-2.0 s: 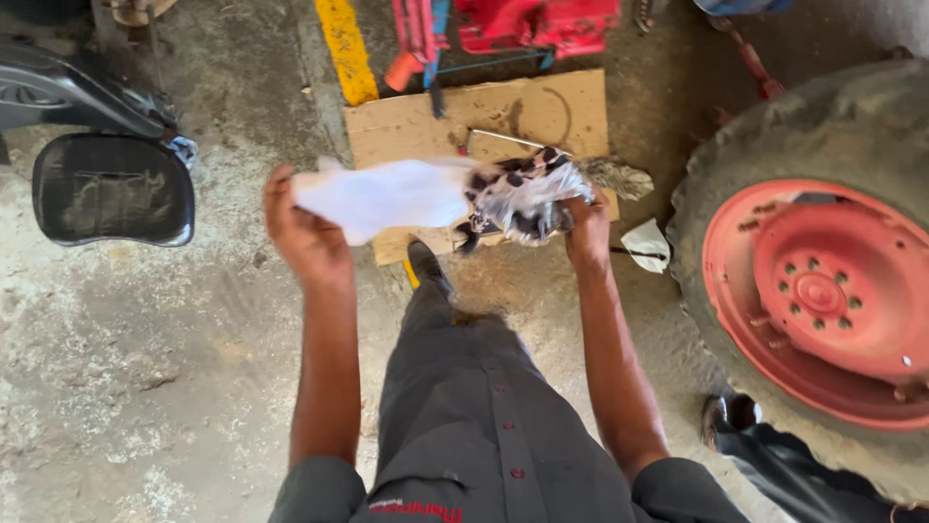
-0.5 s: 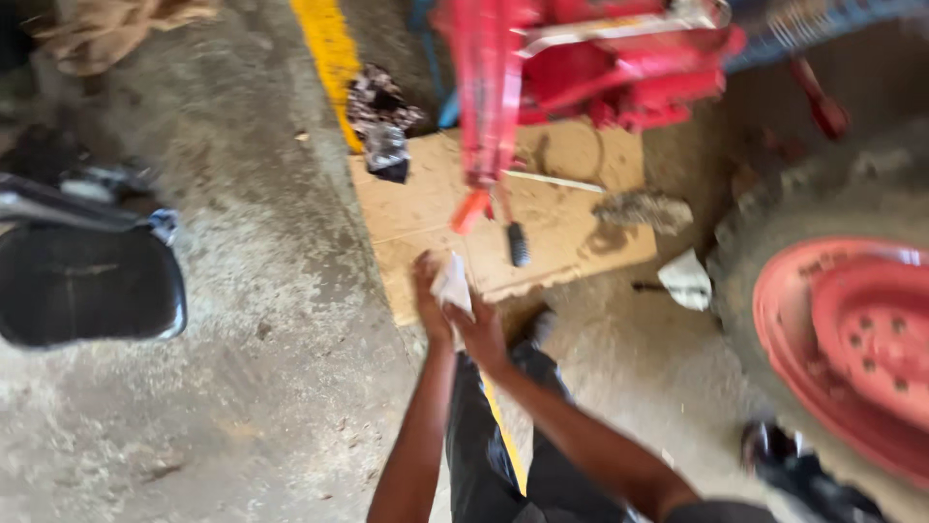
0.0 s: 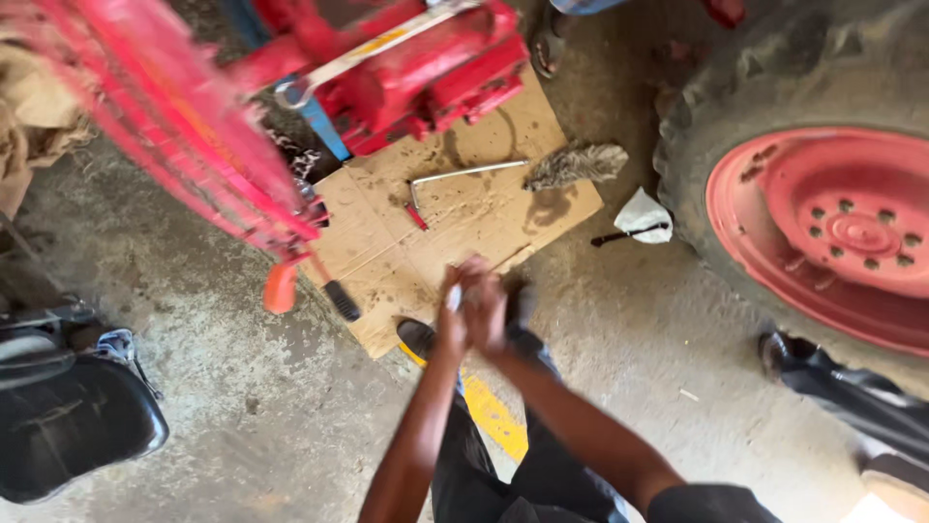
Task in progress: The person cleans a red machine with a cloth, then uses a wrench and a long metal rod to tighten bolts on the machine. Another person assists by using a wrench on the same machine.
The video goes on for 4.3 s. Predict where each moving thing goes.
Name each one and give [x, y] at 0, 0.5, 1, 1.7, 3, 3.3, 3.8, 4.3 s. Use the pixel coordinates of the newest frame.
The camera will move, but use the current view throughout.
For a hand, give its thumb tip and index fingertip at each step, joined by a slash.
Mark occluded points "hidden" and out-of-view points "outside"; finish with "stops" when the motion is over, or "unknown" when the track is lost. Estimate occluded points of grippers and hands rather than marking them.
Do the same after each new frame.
white cloth: [454, 298] [596, 259] [539, 264] [528, 204] [489, 71] [476, 79] [502, 41] [495, 53]
double-ended ring wrench: [380, 45] [380, 45] [380, 45] outside [600, 98] [600, 95] [588, 101] [602, 113]
left hand: [453, 275]/[455, 261] [587, 250]/[592, 247] [513, 250]/[522, 253] [495, 204]/[506, 179] [483, 16]/outside [474, 42]/outside [564, 35]/outside [565, 24]/[559, 32]
right hand: [472, 281]/[463, 276] [570, 190]/[562, 165] [397, 76]/[377, 48] outside [586, 88]/[581, 103] [590, 94]/[584, 95] [583, 99]/[581, 92] [600, 145]/[613, 99]

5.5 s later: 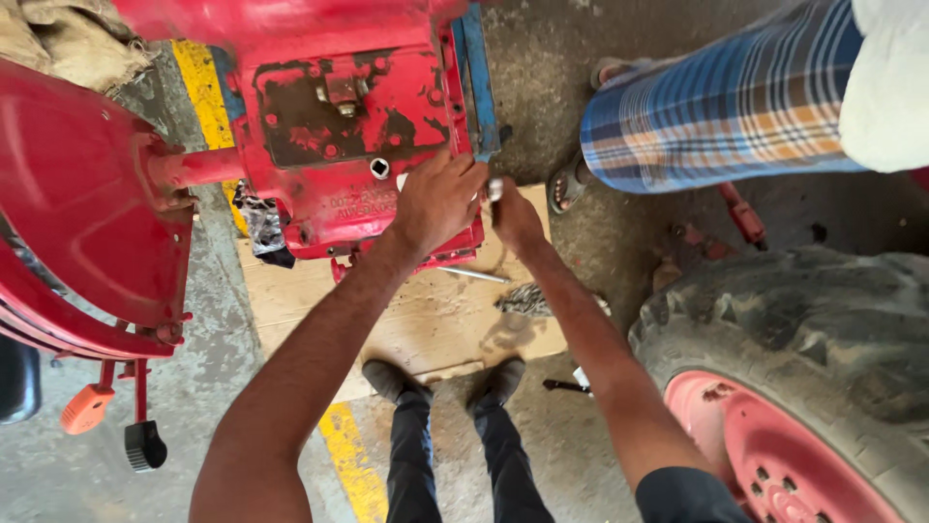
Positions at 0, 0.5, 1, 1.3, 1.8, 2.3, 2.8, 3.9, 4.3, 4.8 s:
white cloth: [405, 183] [410, 181] [401, 192] [397, 194] [463, 185] [460, 182] [396, 190] [400, 182] stops
double-ended ring wrench: [520, 225] [509, 110] [280, 30] [280, 28] [224, 68] stops
left hand: [477, 200]/[478, 178] [482, 189]/[488, 169] [481, 175]/[481, 141] [472, 175]/[474, 140] [472, 172]/[465, 156] [465, 170]/[461, 152] [470, 177]/[468, 152] stops
right hand: [490, 199]/[494, 183] [479, 87]/[444, 41] [235, 60]/[189, 22] [252, 69]/[239, 47] [487, 175]/[487, 196] [475, 172]/[475, 178] [471, 175]/[475, 182] [473, 168]/[476, 180] [481, 168]/[483, 191] [477, 165]/[478, 198]

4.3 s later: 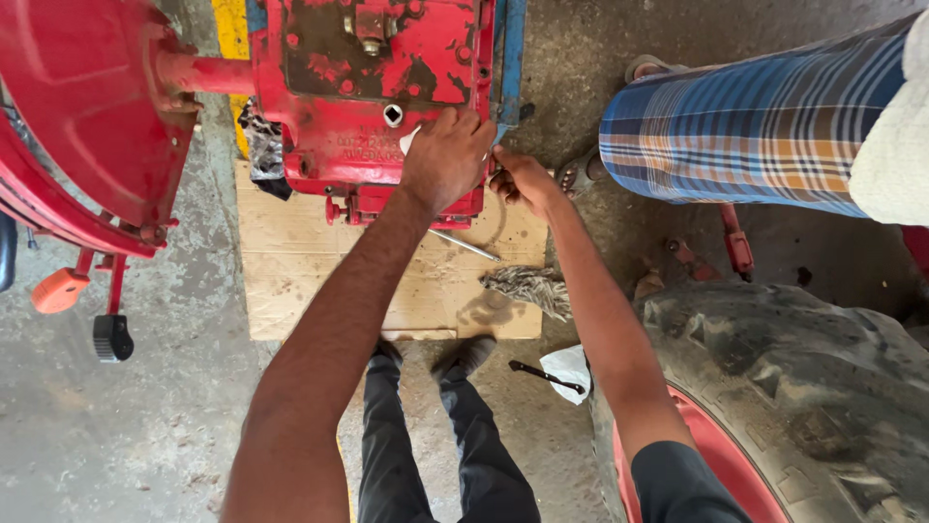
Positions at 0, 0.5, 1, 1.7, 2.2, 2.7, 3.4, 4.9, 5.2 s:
right hand: [493, 145]/[491, 168] [490, 140]/[484, 174] [482, 160]/[485, 152] [490, 153]/[494, 153] [489, 137]/[487, 169] [491, 140]/[493, 143] [490, 172]/[479, 160] [487, 164]/[472, 151] [502, 157]/[497, 150]

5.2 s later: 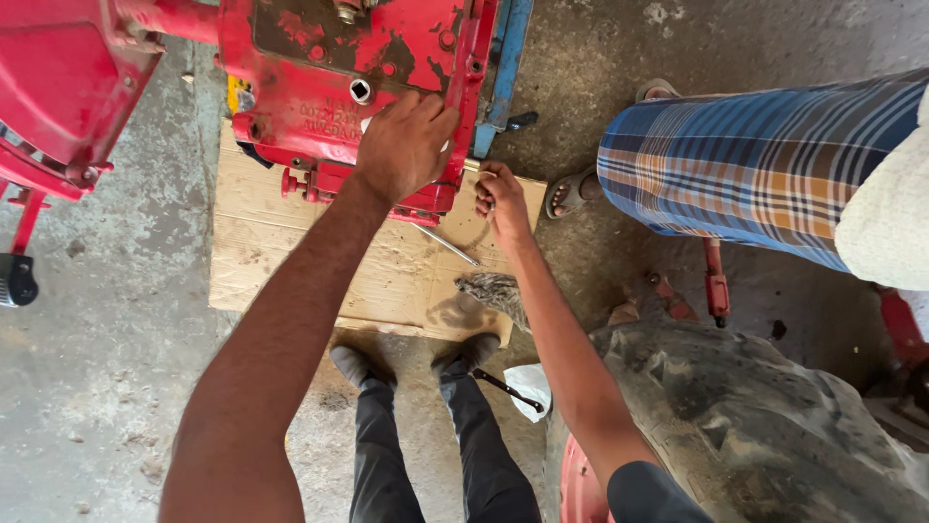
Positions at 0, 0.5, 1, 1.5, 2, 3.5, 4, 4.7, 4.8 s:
white cloth: [366, 125] [370, 126] [406, 99] [279, 332] [249, 305] [288, 344] [300, 385] [303, 247] [297, 233]
long L-shaped metal wrench rod: [440, 241] [440, 241] [440, 241] [440, 241] [440, 241] [440, 241] [440, 241] [423, 226] [427, 226]
small brass plug fitting: [478, 169] [481, 176] [507, 285] [336, 321] [337, 213] hidden hidden hidden hidden
left hand: [446, 145]/[447, 125] [450, 145]/[453, 120] [485, 114]/[490, 96] [278, 297]/[286, 284] [266, 276]/[273, 274] [303, 314]/[314, 293] [329, 347]/[336, 325] [301, 221]/[312, 215] [297, 211]/[306, 200]
right hand: [474, 160]/[470, 151] [483, 162]/[486, 163] [517, 283]/[505, 252] [328, 301]/[333, 304] [327, 221]/[329, 205] [299, 357]/[297, 321] [319, 367]/[331, 338] [400, 235]/[407, 220] [402, 228]/[410, 210]

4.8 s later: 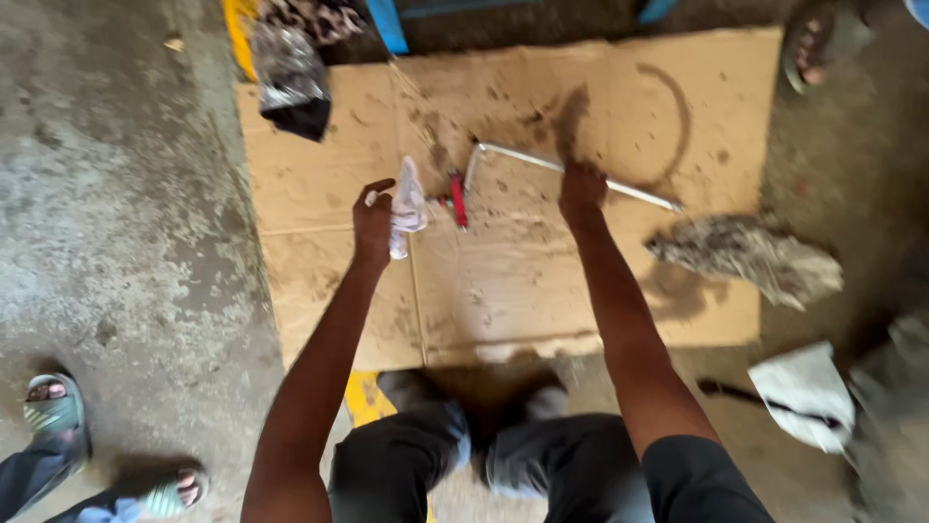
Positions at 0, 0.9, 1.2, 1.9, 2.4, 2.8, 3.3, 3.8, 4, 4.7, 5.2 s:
white cloth: [406, 208] [601, 327] hidden hidden hidden hidden hidden hidden outside outside outside
long L-shaped metal wrench rod: [569, 170] [696, 378] [918, 399] hidden hidden hidden hidden hidden hidden outside [573, 417]
chrome socket: hidden hidden hidden hidden hidden hidden hidden hidden hidden [788, 443] [896, 70]
left hand: [398, 165]/[408, 139] [554, 99]/[566, 144] unknown
right hand: [561, 166]/[567, 131] [720, 375]/[711, 357] outside unknown

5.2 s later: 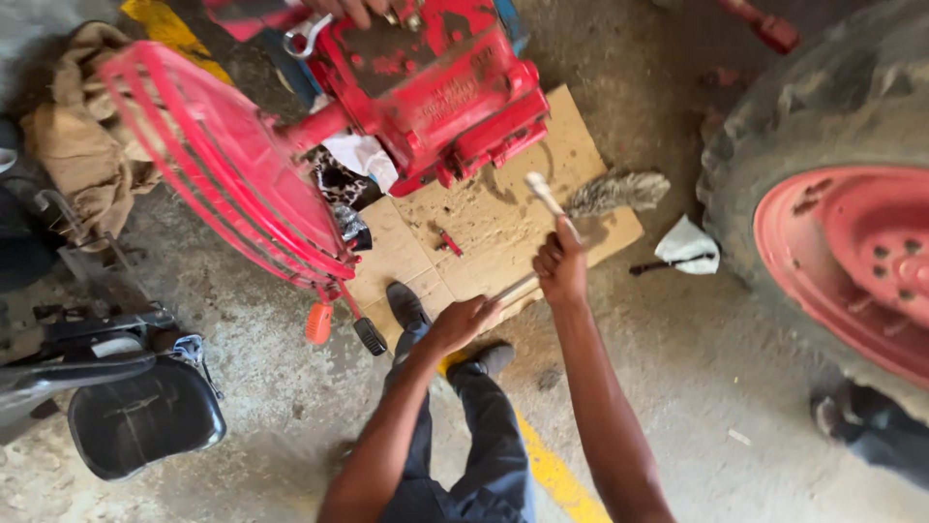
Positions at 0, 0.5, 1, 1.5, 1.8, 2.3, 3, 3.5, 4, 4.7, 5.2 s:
long L-shaped metal wrench rod: [523, 285] [454, 285] [445, 275] [444, 261] [443, 263] [443, 262] [494, 228] [453, 277] [456, 269] [494, 207] [456, 274]
chrome socket: [537, 185] [484, 176] [485, 176] [483, 168] [484, 164] [487, 167] [487, 168] [487, 172] [483, 171] [480, 173] [471, 192]
left hand: [499, 304]/[497, 303] [424, 314]/[418, 306] [419, 297]/[408, 296] [408, 278]/[398, 283] [409, 278]/[398, 282] [411, 275]/[399, 275] [491, 218]/[491, 219] [415, 313]/[407, 313] [425, 305]/[424, 308] [511, 220]/[508, 216] [442, 300]/[438, 297]
right hand: [562, 215]/[557, 225] [516, 203]/[495, 197] [504, 207]/[489, 203] [499, 197]/[495, 203] [500, 198]/[497, 204] [502, 198]/[500, 209] [493, 201]/[501, 192] [507, 200]/[495, 203] [500, 198]/[491, 200] [484, 201]/[496, 172] [477, 208]/[481, 198]

